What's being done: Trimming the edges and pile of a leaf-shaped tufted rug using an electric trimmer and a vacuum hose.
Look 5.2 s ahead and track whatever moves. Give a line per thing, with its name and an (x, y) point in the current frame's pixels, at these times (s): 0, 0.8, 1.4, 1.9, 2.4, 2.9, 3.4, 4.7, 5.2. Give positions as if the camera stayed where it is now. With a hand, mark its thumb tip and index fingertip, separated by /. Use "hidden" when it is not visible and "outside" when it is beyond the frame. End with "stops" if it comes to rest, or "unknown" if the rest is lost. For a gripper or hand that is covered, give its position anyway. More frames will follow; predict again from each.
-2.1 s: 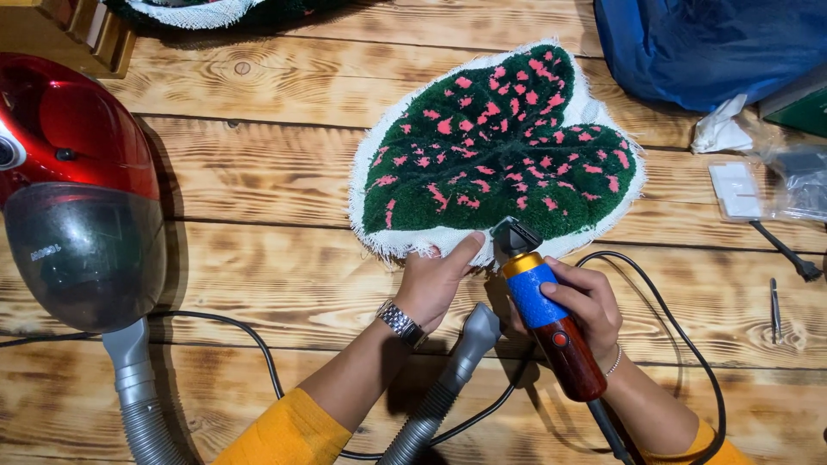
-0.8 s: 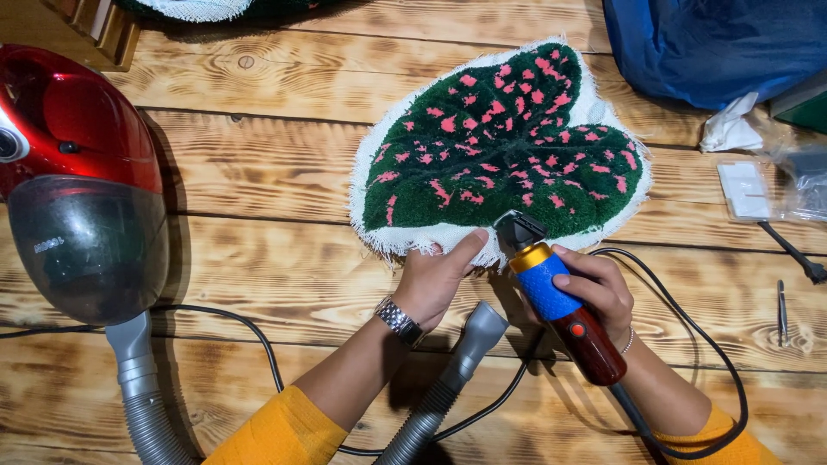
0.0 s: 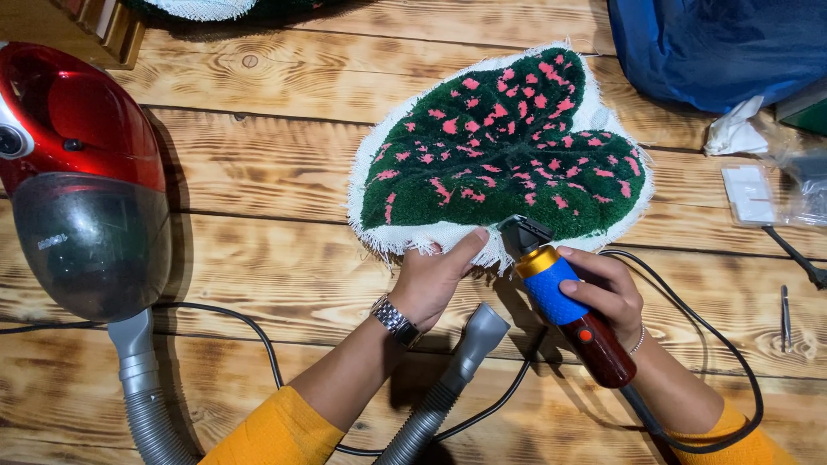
right hand: (544, 302)/(566, 282) (545, 297)/(560, 283) (554, 299)/(554, 287) (552, 294)/(558, 283) (548, 292)/(557, 281) (550, 290)/(554, 281) (553, 293)/(560, 282) (549, 290)/(553, 280) (544, 290)/(542, 282)

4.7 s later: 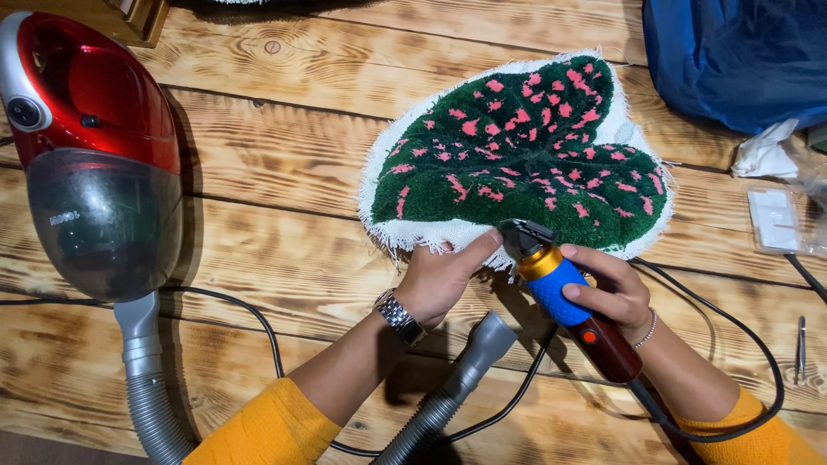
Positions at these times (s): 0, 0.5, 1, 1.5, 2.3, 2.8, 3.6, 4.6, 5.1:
red electric trimmer with blue grip: (571, 304) (564, 305) (584, 262) (601, 232) (608, 226) (610, 229) (588, 246) (614, 284) (601, 292)
gray vacuum hose with nozzle: (450, 393) (450, 393) (450, 393) (446, 377) (412, 377) (400, 378) (464, 411) stops
left hand: (496, 238)/(499, 236) (492, 242)/(495, 230) (439, 282)/(438, 276) (494, 328)/(462, 301) (447, 324)/(414, 299) (435, 335)/(408, 296) (431, 268)/(426, 274) (453, 242)/(447, 230) (471, 230)/(453, 219)
right hand: (561, 297)/(567, 286) (556, 296)/(556, 287) (546, 267)/(584, 230) (572, 240)/(605, 205) (581, 230)/(611, 198) (583, 233)/(611, 201) (559, 254)/(587, 216) (569, 289)/(613, 244) (553, 294)/(601, 253)

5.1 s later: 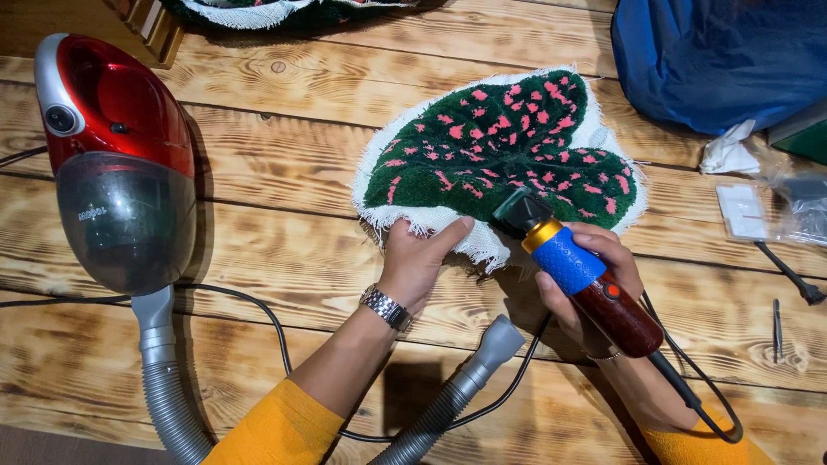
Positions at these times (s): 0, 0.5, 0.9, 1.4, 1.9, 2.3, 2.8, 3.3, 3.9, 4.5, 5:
red electric trimmer with blue grip: (581, 273) (579, 275) (577, 261) (563, 226) (565, 224) (569, 225) (567, 221) (564, 218) (558, 220) (578, 216) (584, 210)
gray vacuum hose with nozzle: (461, 386) (461, 386) (461, 386) (461, 386) (461, 386) (461, 386) (461, 386) (424, 337) (407, 326) (405, 331) (415, 329)
left hand: (466, 223)/(449, 216) (475, 230)/(464, 213) (462, 236)/(460, 229) (460, 265)/(446, 262) (450, 256)/(444, 259) (453, 272)/(447, 268) (511, 308)/(510, 308) (482, 283)/(453, 239) (477, 270)/(462, 229) (473, 273)/(457, 233) (484, 265)/(467, 229)
right hand: (541, 277)/(579, 237) (538, 279)/(576, 241) (538, 269)/(574, 226) (535, 229)/(559, 196) (540, 225)/(562, 195) (543, 226)/(565, 197) (542, 224)/(562, 192) (570, 211)/(547, 208) (590, 196)/(542, 201) (605, 200)/(563, 190) (621, 199)/(571, 180)

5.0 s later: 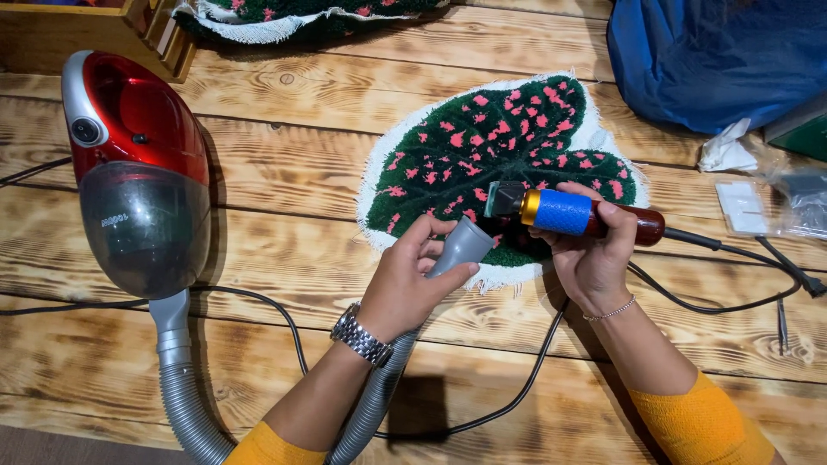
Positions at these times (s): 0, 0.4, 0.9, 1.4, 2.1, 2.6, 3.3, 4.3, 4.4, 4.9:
red electric trimmer with blue grip: (575, 214) (568, 227) (548, 247) (571, 208) (544, 188) (564, 180) (602, 191) (575, 259) stops
gray vacuum hose with nozzle: (407, 333) (387, 335) (447, 242) (392, 323) (391, 346) (390, 344) (435, 341) (449, 318) stops
left hand: (475, 270)/(459, 235) (470, 263)/(458, 224) (459, 255)/(461, 221) (437, 255)/(414, 231) (441, 282)/(414, 257) (438, 291)/(414, 266) (475, 301)/(464, 259) (475, 263)/(467, 283) stops
right hand: (610, 203)/(561, 185) (542, 235)/(551, 201) (517, 257)/(525, 218) (567, 203)/(560, 185) (538, 185)/(537, 169) (562, 172)/(557, 159) (626, 172)/(605, 182) (572, 256)/(578, 247) (573, 258)/(576, 249) (567, 250)/(572, 245)

